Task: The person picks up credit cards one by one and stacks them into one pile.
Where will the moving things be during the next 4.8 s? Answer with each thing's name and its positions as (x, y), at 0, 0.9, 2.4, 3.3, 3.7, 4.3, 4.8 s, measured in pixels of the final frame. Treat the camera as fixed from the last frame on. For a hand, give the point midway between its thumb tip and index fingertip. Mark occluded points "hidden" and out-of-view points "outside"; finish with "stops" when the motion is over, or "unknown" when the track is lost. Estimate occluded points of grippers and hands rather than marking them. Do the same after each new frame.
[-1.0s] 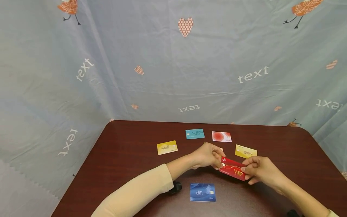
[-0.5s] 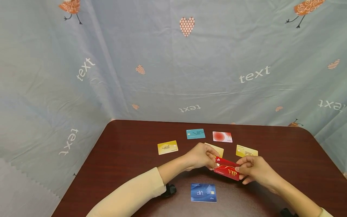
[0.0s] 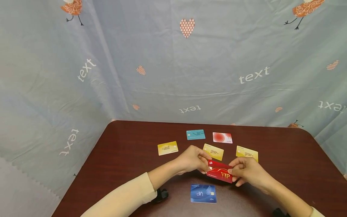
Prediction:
dark red VIP card: (220, 171) (208, 177) (204, 191) stops
left hand: (203, 165) (192, 171) (186, 187) (185, 188) (186, 188) (186, 180) (187, 164)
right hand: (219, 169) (208, 173) (202, 186) (203, 188) (203, 188) (206, 183) (213, 168)

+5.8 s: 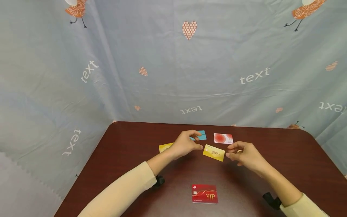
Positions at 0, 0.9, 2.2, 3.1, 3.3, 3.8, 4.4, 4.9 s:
left hand: (195, 141) (199, 143) (200, 150) (200, 151) (200, 151) (200, 150) (198, 150) (196, 152)
right hand: (219, 152) (217, 150) (214, 158) (214, 156) (215, 153) (214, 153) (212, 154) (211, 155)

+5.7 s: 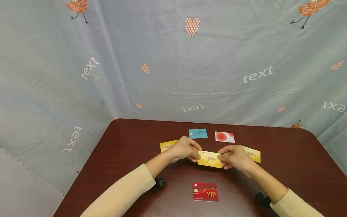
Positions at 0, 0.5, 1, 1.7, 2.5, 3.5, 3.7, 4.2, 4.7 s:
yellow credit card: (210, 159) (208, 165) (207, 172) (205, 183) (205, 191) stops
left hand: (194, 154) (192, 159) (190, 167) (188, 176) (188, 184) stops
right hand: (209, 155) (207, 160) (205, 167) (204, 177) (204, 186) stops

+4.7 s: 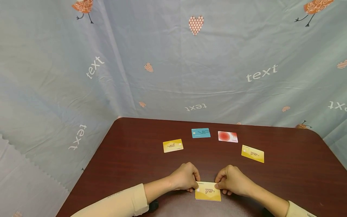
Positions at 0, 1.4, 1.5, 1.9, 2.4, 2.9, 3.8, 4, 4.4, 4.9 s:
left hand: (191, 185) (182, 166) (180, 162) (170, 147) (158, 140) (155, 139) (156, 144) (158, 145) stops
right hand: (207, 185) (204, 167) (203, 165) (198, 154) (190, 143) (181, 141) (173, 142) stops

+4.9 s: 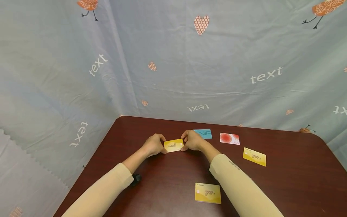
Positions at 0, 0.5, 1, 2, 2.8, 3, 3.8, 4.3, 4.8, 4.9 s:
yellow credit card: (174, 145) (174, 145) (173, 145) (176, 147) (183, 153) (185, 156) (194, 165) (197, 172) (201, 178) (202, 179)
left hand: (159, 147) (159, 147) (158, 144) (161, 144) (168, 150) (169, 152) (178, 161) (181, 165) (185, 171) (186, 173)
right hand: (174, 144) (173, 142) (171, 139) (176, 141) (184, 147) (186, 150) (194, 160) (197, 167) (201, 173) (202, 174)

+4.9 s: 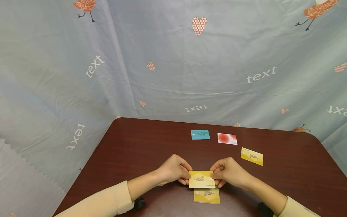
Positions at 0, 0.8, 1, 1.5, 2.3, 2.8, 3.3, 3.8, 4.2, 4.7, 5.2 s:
yellow credit card: (202, 179) (208, 188) (208, 189) (208, 191) stops
left hand: (185, 174) (190, 183) (191, 184) (191, 186) (189, 187) (189, 186) (190, 187) (191, 182) (198, 165) (207, 152) (219, 144)
right hand: (202, 174) (207, 183) (208, 184) (208, 186) (208, 187) (208, 187) (208, 187) (209, 184) (219, 172) (233, 162) (246, 156)

